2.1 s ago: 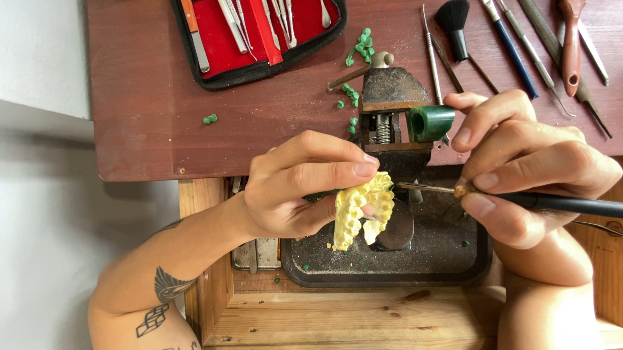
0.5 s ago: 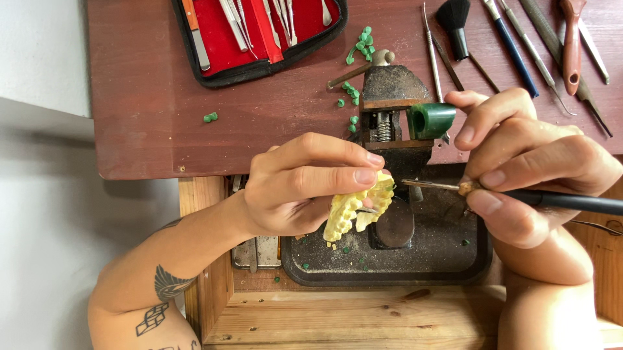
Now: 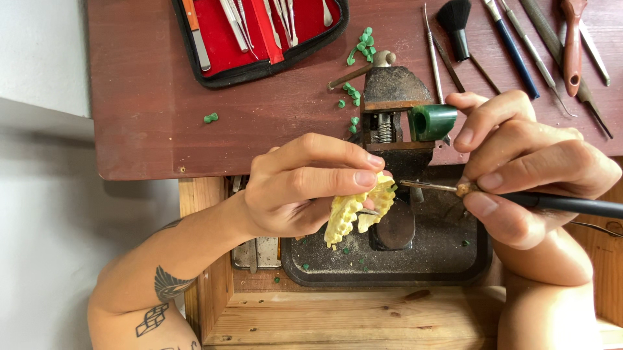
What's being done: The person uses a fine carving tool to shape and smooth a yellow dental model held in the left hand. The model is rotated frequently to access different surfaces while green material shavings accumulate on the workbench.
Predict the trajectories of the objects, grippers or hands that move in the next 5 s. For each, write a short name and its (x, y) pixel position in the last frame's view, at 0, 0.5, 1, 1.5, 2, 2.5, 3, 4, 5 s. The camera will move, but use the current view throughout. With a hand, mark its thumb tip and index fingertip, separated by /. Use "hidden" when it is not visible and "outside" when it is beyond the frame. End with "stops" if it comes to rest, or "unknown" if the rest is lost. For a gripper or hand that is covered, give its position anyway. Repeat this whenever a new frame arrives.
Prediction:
yellow dental model: (358, 207) (358, 206) (358, 206) (362, 203) (364, 204) (363, 204) (363, 204) (364, 204) (370, 213)
black-handled wax carving pen: (521, 198) (522, 197) (557, 128) (555, 101) (556, 99) (556, 100) (558, 99) (558, 100) (558, 182)
left hand: (355, 189)/(365, 180) (353, 193)/(367, 178) (347, 188)/(365, 175) (349, 197)/(351, 172) (347, 199)/(354, 175) (346, 199)/(354, 175) (346, 199)/(354, 175) (350, 200)/(356, 175) (362, 210)/(360, 188)
right hand: (473, 193)/(498, 184) (475, 190)/(500, 180) (547, 136)/(567, 112) (532, 109)/(549, 87) (529, 106)/(546, 84) (529, 106)/(546, 84) (529, 106)/(548, 85) (529, 106)/(548, 85) (531, 195)/(563, 170)

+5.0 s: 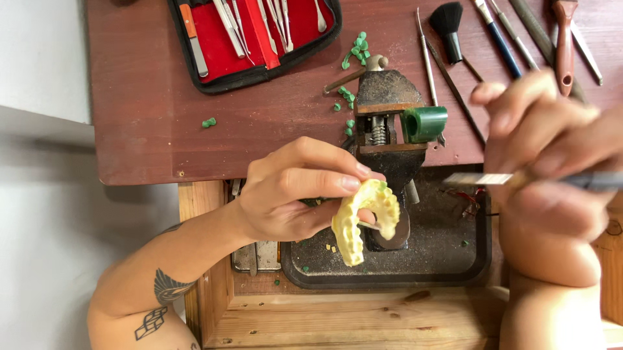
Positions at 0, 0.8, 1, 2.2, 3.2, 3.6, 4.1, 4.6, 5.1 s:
black-handled wax carving pen: (545, 181) (498, 213) (496, 214) (497, 215) (499, 213) stops
left hand: (355, 211)/(352, 189) (374, 217)/(358, 206) (374, 217)/(358, 207) (373, 216)/(358, 205) (349, 201)/(363, 181) (352, 197)/(364, 183) (357, 198)/(364, 183) (353, 197)/(363, 183) (351, 195)/(362, 184)
right hand: (520, 194)/(549, 169) (458, 215)/(478, 199) (459, 214)/(478, 201) (456, 212)/(471, 204) (469, 209)/(488, 199) (464, 208)/(486, 195) stops

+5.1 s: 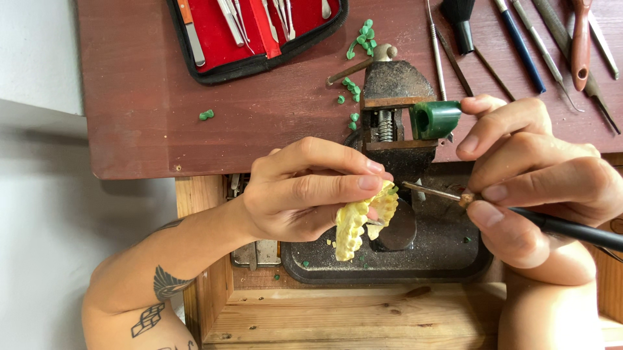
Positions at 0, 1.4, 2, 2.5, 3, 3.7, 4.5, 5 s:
left hand: (358, 196)/(370, 185) (365, 210)/(372, 179) (351, 205)/(374, 179) stops
right hand: (479, 210)/(502, 196) (478, 212)/(501, 199) (478, 211)/(501, 197) (476, 212)/(499, 198) (478, 209)/(498, 198) (478, 209)/(504, 199) (478, 206)/(502, 199) (492, 203)/(513, 196)

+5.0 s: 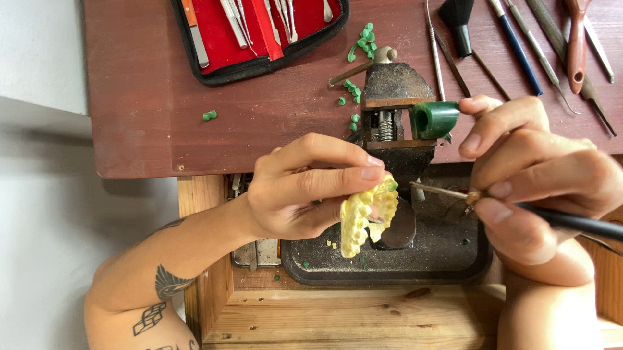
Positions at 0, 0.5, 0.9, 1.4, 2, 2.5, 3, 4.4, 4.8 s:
yellow dental model: (366, 211) (368, 206) (369, 208) (369, 209) (369, 210) (369, 209) (369, 209) (362, 203) (359, 200)
black-handled wax carving pen: (521, 209) (555, 136) (550, 131) (550, 130) (551, 130) (551, 130) (551, 130) (517, 209) (512, 215)
left hand: (357, 202)/(372, 175) (352, 205)/(361, 175) (350, 205)/(362, 179) (353, 205)/(362, 179) (354, 205)/(364, 179) (352, 205)/(364, 179) (352, 205)/(364, 179) (345, 188)/(369, 166) (342, 188)/(371, 157)
right hand: (490, 200)/(510, 193) (561, 140)/(571, 126) (557, 135)/(566, 118) (557, 135)/(566, 118) (559, 136)/(565, 119) (554, 136)/(563, 119) (556, 134)/(562, 120) (470, 213)/(491, 198) (467, 226)/(484, 226)

